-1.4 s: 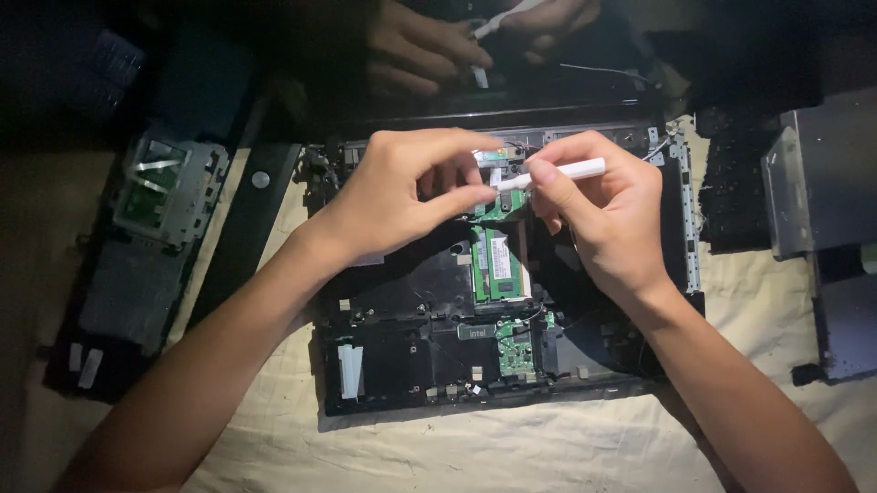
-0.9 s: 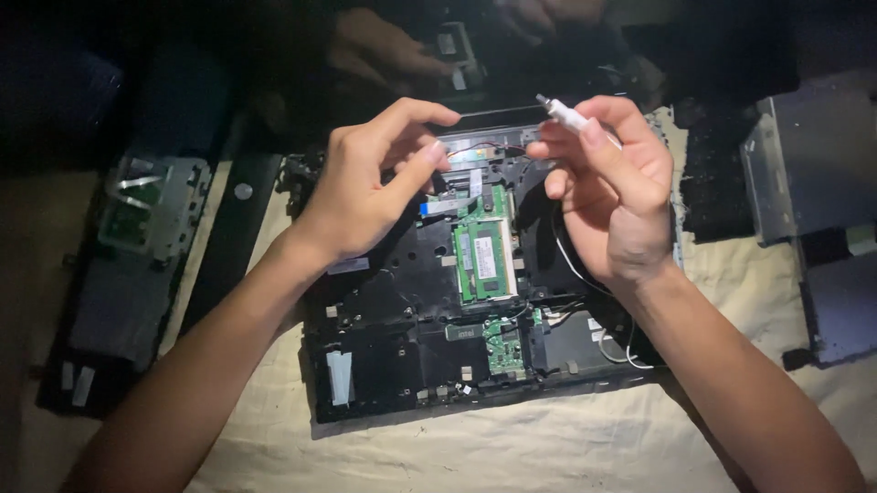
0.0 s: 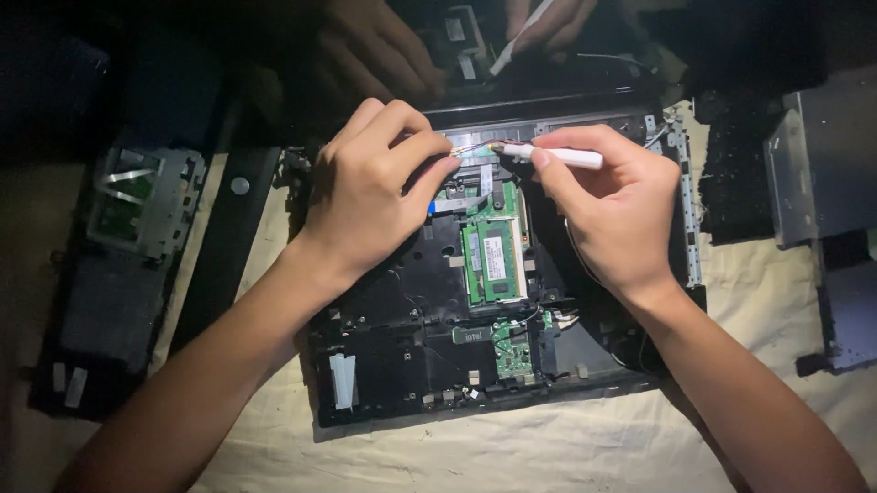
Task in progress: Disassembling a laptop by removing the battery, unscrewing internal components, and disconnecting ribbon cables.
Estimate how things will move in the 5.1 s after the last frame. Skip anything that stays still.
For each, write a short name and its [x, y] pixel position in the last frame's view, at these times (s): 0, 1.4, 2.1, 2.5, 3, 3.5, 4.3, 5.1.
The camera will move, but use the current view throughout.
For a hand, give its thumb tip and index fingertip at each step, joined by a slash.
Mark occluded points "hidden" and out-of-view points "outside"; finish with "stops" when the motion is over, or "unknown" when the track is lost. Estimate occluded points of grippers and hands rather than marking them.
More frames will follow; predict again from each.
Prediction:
small white screwdriver: [551, 155] [542, 163] [541, 169] [540, 168] [540, 168] [546, 171] [529, 181] [529, 183]
left hand: [444, 156]/[443, 149] [439, 162]/[448, 156] [417, 163]/[448, 149] [434, 155]/[442, 135] [435, 160]/[436, 154] [431, 159]/[445, 153] stops
right hand: [538, 163]/[537, 147] [531, 167]/[529, 153] [530, 172]/[527, 161] [528, 172]/[524, 158] [528, 170]/[525, 158] [531, 172]/[529, 161] [530, 175]/[520, 169] [520, 177]/[515, 172]

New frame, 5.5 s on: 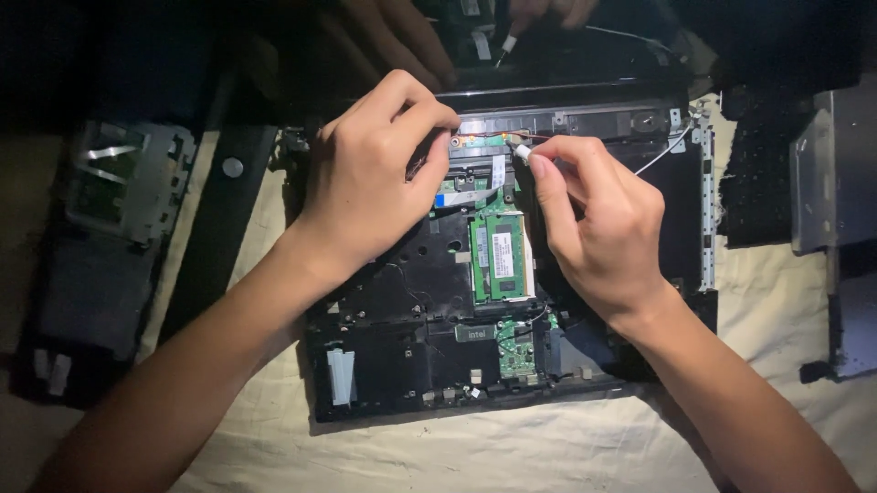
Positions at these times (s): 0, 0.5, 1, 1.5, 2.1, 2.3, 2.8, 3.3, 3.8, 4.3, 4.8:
small white screwdriver: [537, 163] [535, 161] [549, 165] [548, 154] [555, 118] [552, 124] [555, 124] [558, 121] [558, 125] [557, 123] [545, 128]
left hand: [437, 134]/[448, 127] [435, 136]/[446, 124] [439, 138]/[451, 122] [445, 119]/[467, 103] [456, 103]/[461, 100] [456, 103]/[463, 100] [464, 106]/[460, 104] [457, 112]/[458, 112] stops
right hand: [542, 162]/[539, 153] [546, 159]/[544, 148] [535, 169]/[532, 140] [543, 148]/[527, 120] [529, 123]/[530, 107] [528, 121]/[519, 114] [531, 122]/[525, 122] [538, 119]/[529, 120] [536, 119]/[529, 119] [534, 122]/[525, 120] [524, 124]/[514, 117]

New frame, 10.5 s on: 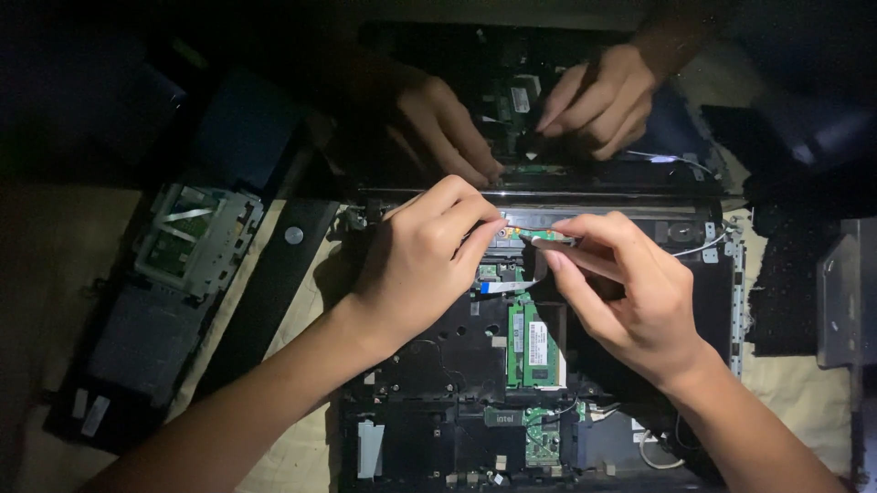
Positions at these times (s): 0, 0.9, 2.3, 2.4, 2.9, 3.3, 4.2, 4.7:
small white screwdriver: [570, 255] [572, 255] [507, 219] [513, 213] hidden hidden hidden [498, 256]
left hand: [499, 221]/[497, 223] [498, 220]/[497, 222] [484, 229]/[484, 221] [487, 228]/[485, 223] [484, 248]/[479, 258] [490, 256]/[489, 265] [479, 251]/[493, 250] [470, 250]/[479, 254]
right hand: [546, 248]/[548, 225] [553, 246]/[562, 225] [509, 224]/[512, 202] [518, 225]/[513, 201] [503, 251]/[511, 245] [507, 278]/[524, 269] [505, 277]/[519, 242] [509, 255]/[500, 204]

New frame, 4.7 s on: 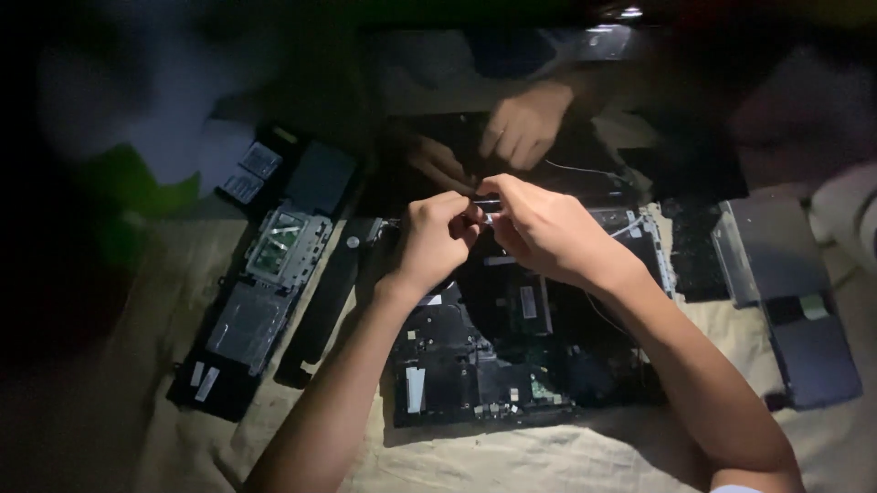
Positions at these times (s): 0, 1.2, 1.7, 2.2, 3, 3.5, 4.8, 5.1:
small white screwdriver: [489, 218] [490, 220] [486, 220] [493, 217] hidden hidden [462, 226] [465, 231]
left hand: [474, 229]/[479, 225] [462, 234]/[474, 228] [462, 233]/[475, 228] [461, 232]/[473, 229] [471, 231]/[475, 229] [477, 251]/[493, 237] [465, 227]/[453, 211] [460, 223]/[448, 231]
right hand: [495, 215]/[487, 188] [500, 218]/[493, 207] [498, 223]/[490, 211] [494, 219]/[490, 207] [469, 248]/[477, 236] [472, 256]/[477, 243] [622, 309]/[616, 304] [622, 310]/[617, 305]

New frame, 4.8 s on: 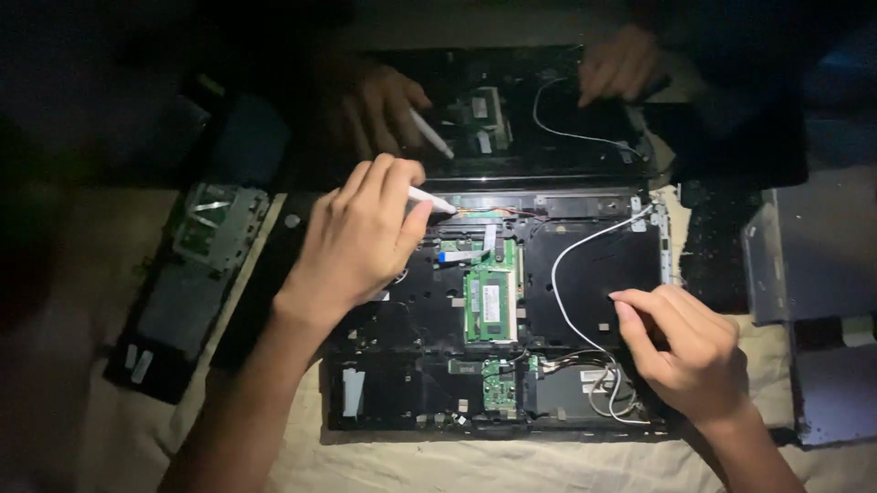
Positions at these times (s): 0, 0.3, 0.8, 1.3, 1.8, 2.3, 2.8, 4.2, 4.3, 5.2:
small white screwdriver: [425, 199] [427, 205] [425, 205] [430, 198] [428, 213] [444, 213] [433, 205] [433, 236] [432, 236] [475, 257]
left hand: [428, 200]/[413, 177] [421, 195]/[406, 205] [437, 199]/[422, 197] [440, 203]/[441, 166] [443, 216]/[448, 170] [434, 206]/[457, 157] [442, 209]/[448, 164] [458, 236]/[457, 187] [457, 227]/[454, 196] [473, 270]/[487, 241]

